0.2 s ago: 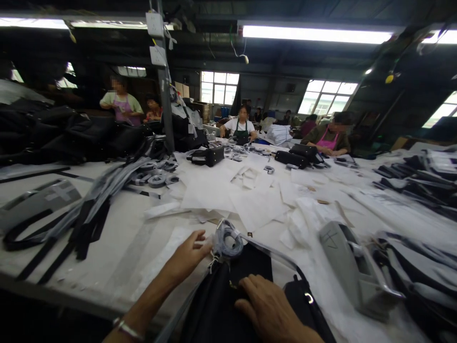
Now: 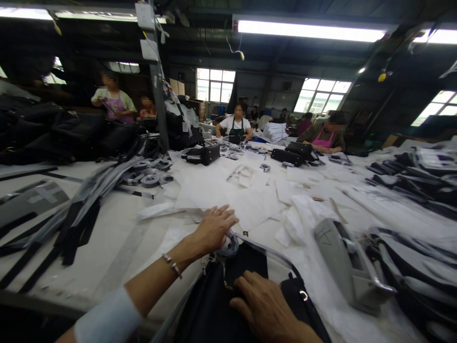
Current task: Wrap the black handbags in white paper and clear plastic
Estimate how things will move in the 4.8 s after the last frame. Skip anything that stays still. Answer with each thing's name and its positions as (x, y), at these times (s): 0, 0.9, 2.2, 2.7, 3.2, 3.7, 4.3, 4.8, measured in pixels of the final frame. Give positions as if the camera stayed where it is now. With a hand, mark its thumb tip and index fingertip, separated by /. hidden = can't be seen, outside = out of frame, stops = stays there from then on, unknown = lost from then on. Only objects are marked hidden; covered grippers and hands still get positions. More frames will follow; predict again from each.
black handbag with coiled strap: (243, 300) (240, 284) (245, 279) (246, 277) (249, 274) (246, 275) (247, 273) (242, 276)
left hand: (223, 239)/(238, 223) (240, 212)/(236, 207) (250, 324)/(245, 272) (245, 325)/(243, 279) (222, 300)/(232, 267) (229, 291)/(242, 271) (235, 300)/(238, 278) (222, 296)/(219, 264)
right hand: (237, 302)/(239, 298) (240, 241)/(240, 230) (251, 272)/(242, 270) (252, 269)/(246, 280) (265, 282)/(253, 256) (281, 301)/(254, 273) (242, 317)/(229, 269) (232, 326)/(228, 270)

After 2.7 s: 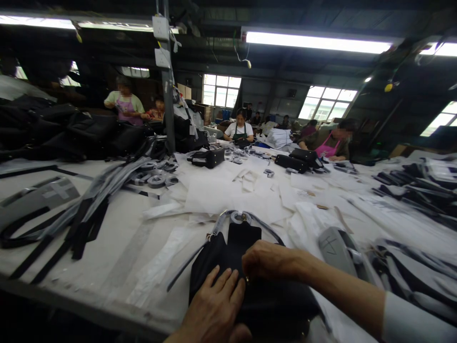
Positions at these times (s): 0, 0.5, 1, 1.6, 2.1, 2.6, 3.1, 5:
left hand: (246, 329)/(245, 283) (224, 302)/(235, 269) (231, 294)/(244, 274) (237, 304)/(240, 282) (225, 299)/(222, 267) (243, 290)/(245, 261) (251, 314)/(259, 288) unknown
right hand: (254, 272)/(249, 283) (268, 286)/(256, 259) (284, 308)/(256, 277) (243, 322)/(231, 272) (233, 330)/(230, 273) (254, 304)/(249, 261) (259, 298)/(255, 270) (260, 212)/(250, 190)

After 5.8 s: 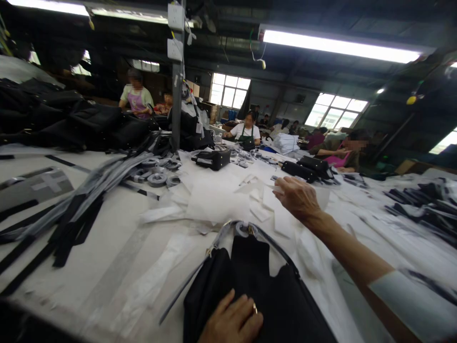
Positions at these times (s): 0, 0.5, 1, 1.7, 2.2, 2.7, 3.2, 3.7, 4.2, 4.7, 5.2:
black handbag with coiled strap: (253, 300) (252, 320) (251, 324) (254, 317) (254, 317) (253, 316) (252, 316) (256, 322) (251, 313) (253, 315) (255, 311)
thin white paper sheet: (306, 195) (248, 283) (257, 303) (260, 300) (257, 297) (257, 299) (257, 297) (258, 304) (253, 302) (253, 311) (254, 309)
left hand: (257, 341)/(260, 322) outside outside (238, 324)/(242, 335) (245, 337)/outside (243, 334)/(261, 320) (235, 334)/(249, 334) (252, 288)/(258, 289) (245, 279)/(249, 275) (241, 269)/(238, 268) (242, 260)/(236, 265)
right hand: (277, 192)/(277, 191) (259, 332)/(244, 318) outside/(251, 332) outside (264, 317)/(261, 315) (273, 336)/(263, 340) (258, 321)/(250, 322) (261, 322)/(254, 319) (259, 273)/(252, 277) (254, 271)/(255, 278) (256, 262)/(259, 274)

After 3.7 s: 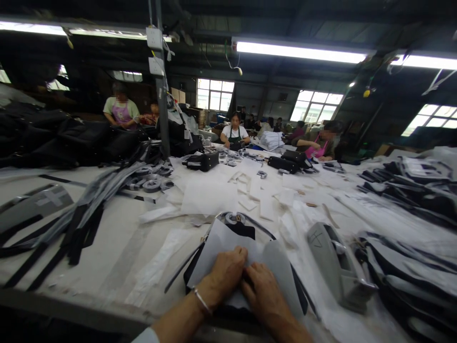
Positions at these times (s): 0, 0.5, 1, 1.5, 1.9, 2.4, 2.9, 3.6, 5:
thin white paper sheet: (244, 267) (241, 268) (241, 275) (243, 274) (243, 275) (244, 280) (244, 283) (239, 273) (239, 273)
left hand: (240, 258)/(246, 258) (235, 253)/(238, 250) (231, 245)/(229, 245) (231, 239)/(228, 244) (230, 239)/(228, 244) (214, 238)/(223, 237) (221, 238)/(231, 236) (234, 285)/(252, 283) (237, 298)/(247, 286)
right hand: (248, 280)/(243, 280) (246, 247)/(241, 251) (242, 246)/(244, 251) (243, 239)/(248, 249) (247, 235)/(256, 221) (258, 230)/(249, 250) (239, 258)/(240, 255) (239, 260)/(240, 253) (243, 276)/(241, 280)

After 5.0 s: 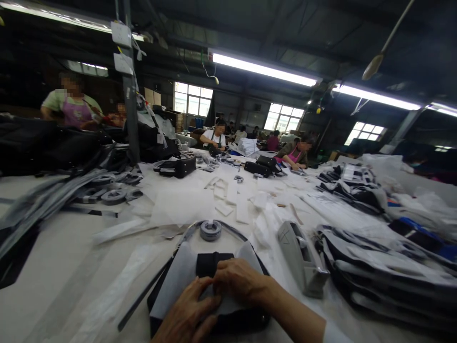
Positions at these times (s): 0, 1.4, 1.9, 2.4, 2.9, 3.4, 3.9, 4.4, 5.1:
flat white foam strip: (264, 224) (244, 204) (197, 274) (207, 288) (206, 283) (211, 287) (217, 288) (219, 289) (219, 295)
right hand: (217, 289)/(215, 294) (248, 210)/(249, 207) (243, 288)/(220, 277) (227, 324)/(222, 296) (225, 306)/(212, 282) (223, 318)/(213, 296) (224, 333)/(215, 290) (224, 331)/(219, 287) (221, 329)/(219, 290)

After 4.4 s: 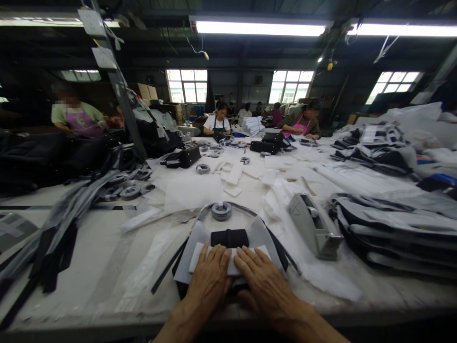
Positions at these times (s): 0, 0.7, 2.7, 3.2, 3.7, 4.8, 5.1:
white foam tube: hidden hidden hidden hidden outside (242, 282) (234, 286)
left hand: (223, 272)/(230, 252) (232, 289)/(237, 266) (236, 279)/(240, 258) (228, 277)/(242, 259) (234, 277)/(240, 265) (240, 280)/(244, 262) (236, 279)/(245, 262)
right hand: (241, 291)/(232, 257) (238, 290)/(233, 260) outside unknown

